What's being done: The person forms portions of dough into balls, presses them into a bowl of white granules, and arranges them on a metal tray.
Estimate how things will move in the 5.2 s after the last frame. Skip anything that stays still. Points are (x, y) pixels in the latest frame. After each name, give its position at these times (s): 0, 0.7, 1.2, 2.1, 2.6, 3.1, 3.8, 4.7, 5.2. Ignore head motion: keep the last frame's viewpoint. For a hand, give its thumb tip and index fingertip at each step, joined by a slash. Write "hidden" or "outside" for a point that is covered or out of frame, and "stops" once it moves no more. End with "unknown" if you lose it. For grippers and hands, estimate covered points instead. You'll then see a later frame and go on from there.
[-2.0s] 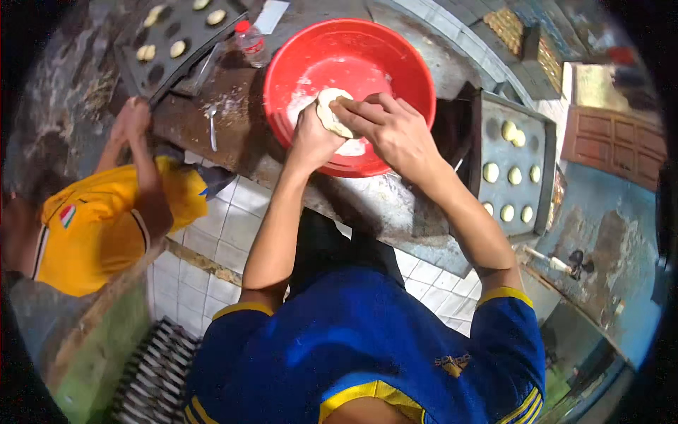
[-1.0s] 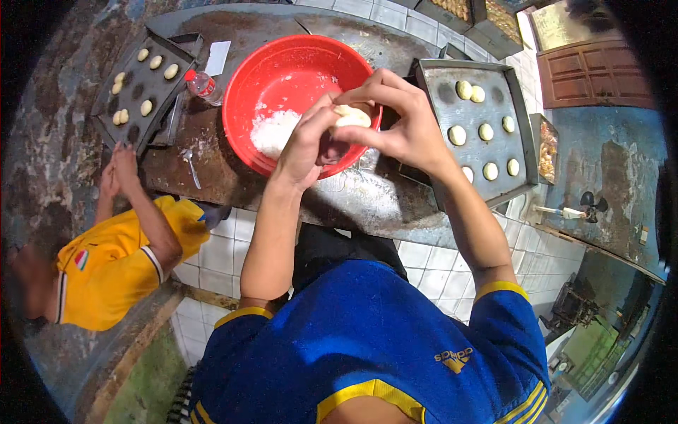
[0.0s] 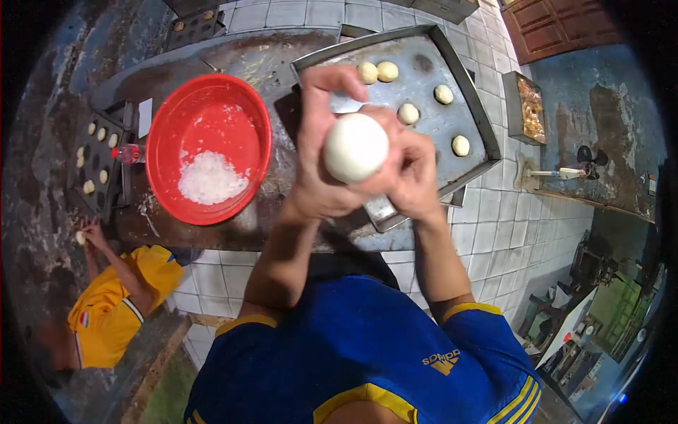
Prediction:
pale dough ball: (355, 147) (344, 101) (340, 85) stops
pale dough ball: (388, 71) (388, 71) (390, 71) (238, 132) (179, 211) (160, 226) (176, 182) (258, 126) (445, 132)
left hand: (396, 148)/(350, 87) (299, 92)/(268, 70) (375, 92)/(375, 74) (214, 109)/(233, 118) (191, 212)/(182, 200) (168, 223)/(160, 220) (200, 189)/(193, 167) (257, 124)/(244, 104) (482, 153)/(463, 81)
right hand: (369, 167)/(363, 145) (327, 104)/(324, 76) (387, 74)/(388, 64) (245, 83)/(246, 99) (189, 172)/(191, 160) (195, 169)/(195, 166) (178, 202)/(152, 168) (284, 117)/(272, 112) (447, 145)/(432, 119)

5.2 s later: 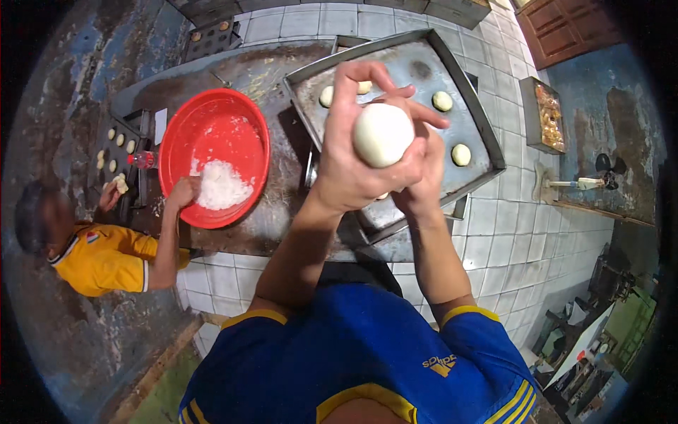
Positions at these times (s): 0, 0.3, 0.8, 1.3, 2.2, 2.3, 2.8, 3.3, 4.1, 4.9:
pale dough ball: (382, 135) (412, 134) (439, 65) (432, 66) (421, 69) stops
pale dough ball: (362, 85) (362, 85) (362, 85) (362, 85) (358, 76) (356, 90) (184, 157) (159, 225) (160, 245) (160, 198)
left hand: (422, 152)/(387, 81) (445, 139)/(421, 81) (441, 79)/(434, 48) (432, 68)/(430, 55) (259, 121)/(256, 105) (240, 132)/(241, 115) (169, 153)/(202, 154) (177, 207)/(170, 192) (170, 241)/(163, 239) (187, 191)/(182, 180)
right hand: (388, 147)/(380, 124) (423, 145)/(418, 126) (435, 73)/(436, 59) (438, 75)/(447, 58) (361, 90)/(359, 86) (356, 93)/(353, 89) (197, 154)/(205, 151) (143, 213)/(154, 203) (217, 192)/(213, 186) (178, 205)/(154, 196)

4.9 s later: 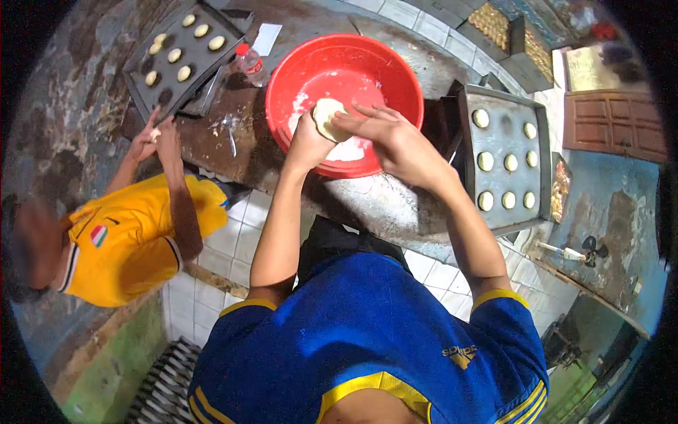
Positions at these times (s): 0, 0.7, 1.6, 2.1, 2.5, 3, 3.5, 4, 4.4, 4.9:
pale dough ball: (332, 119) (370, 120) (497, 141) (557, 184) (529, 159) (510, 123) stops
left hand: (351, 128)/(342, 111) (379, 122)/(386, 115) (534, 164)/(533, 139) (583, 219)/(595, 169) (540, 174)/(546, 142) (514, 126)/(518, 97) (505, 135)/(508, 117) (439, 108)/(440, 98) (324, 99)/(324, 88) (347, 86)/(346, 87)
right hand: (367, 142)/(342, 113) (384, 143)/(392, 87) (498, 139)/(494, 121) (559, 204)/(556, 173) (552, 191)/(554, 173) (505, 129)/(509, 116) (558, 191)/(560, 182) (555, 241)/(553, 231) (517, 250)/(516, 241) (516, 264)/(516, 256)

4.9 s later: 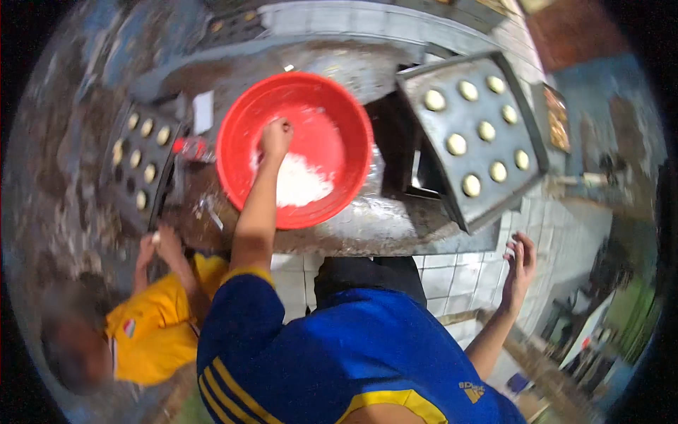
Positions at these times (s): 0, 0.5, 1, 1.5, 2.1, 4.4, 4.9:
square metal baking tray: (475, 136) (475, 136) (476, 129) (521, 173) (524, 192) (490, 168) (490, 168)
pale dough ball: (433, 101) (431, 98) (429, 95) (494, 126) (519, 162) (504, 196) (504, 196)
pale dough ball: (496, 85) (496, 85) (496, 84) (554, 128) (545, 174) (506, 172) (506, 172)
pale dough ball: (467, 91) (465, 89) (464, 86) (524, 122) (532, 168) (494, 165) (494, 165)
left hand: (294, 125)/(294, 126) (518, 132)/(523, 128) (443, 197)/(433, 189) (484, 251)/(481, 234) (502, 233)/(501, 221) unknown
right hand: (521, 247)/(520, 236) (554, 263)/(553, 253) (560, 272)/(558, 265) (535, 256)/(523, 243) (523, 232)/(525, 234) unknown

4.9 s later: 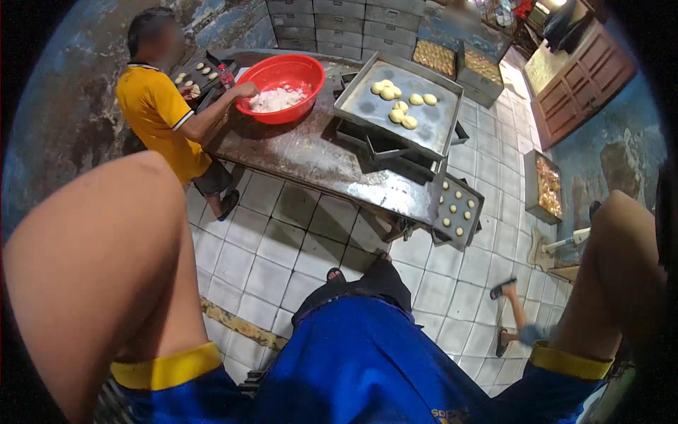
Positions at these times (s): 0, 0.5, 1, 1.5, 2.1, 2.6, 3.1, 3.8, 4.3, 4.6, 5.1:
pale dough ball: (430, 99) (430, 99) (428, 99) (372, 72) (288, 50) (243, 111) (231, 116) (272, 75) (316, 72) (356, 65) (406, 66)

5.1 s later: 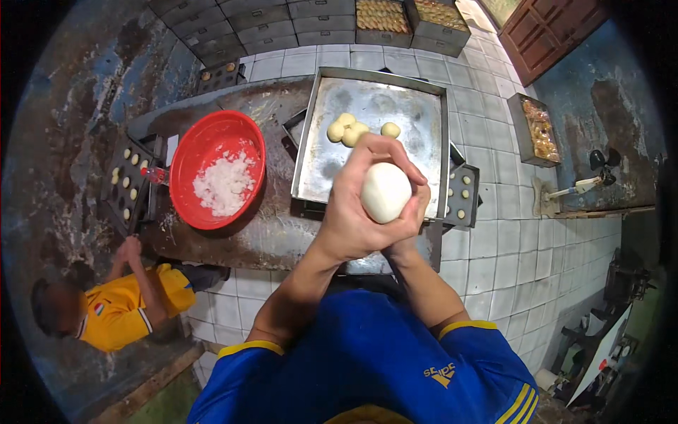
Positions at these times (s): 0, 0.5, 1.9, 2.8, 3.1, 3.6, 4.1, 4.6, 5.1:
pale dough ball: (386, 192) (339, 181) (325, 170) (325, 170) (325, 170) hidden hidden hidden hidden
pale dough ball: (391, 174) (391, 174) (384, 181) (221, 189) (196, 226) (188, 224) (197, 209) (209, 195) (290, 189)
left hand: (416, 206)/(403, 158) (346, 177)/(321, 151) (377, 183)/(377, 169) (207, 173)/(230, 172) (217, 205)/(221, 206) (198, 225)/(196, 219) (207, 212)/(205, 204) (235, 200)/(232, 182) (299, 199)/(303, 174)
right hand: (390, 188)/(384, 162) (362, 198)/(362, 183) (397, 188)/(394, 182) (213, 179)/(218, 179) (180, 210)/(183, 211) (248, 167)/(244, 160) (205, 174)/(203, 174) (221, 224)/(186, 172) (297, 200)/(300, 170)

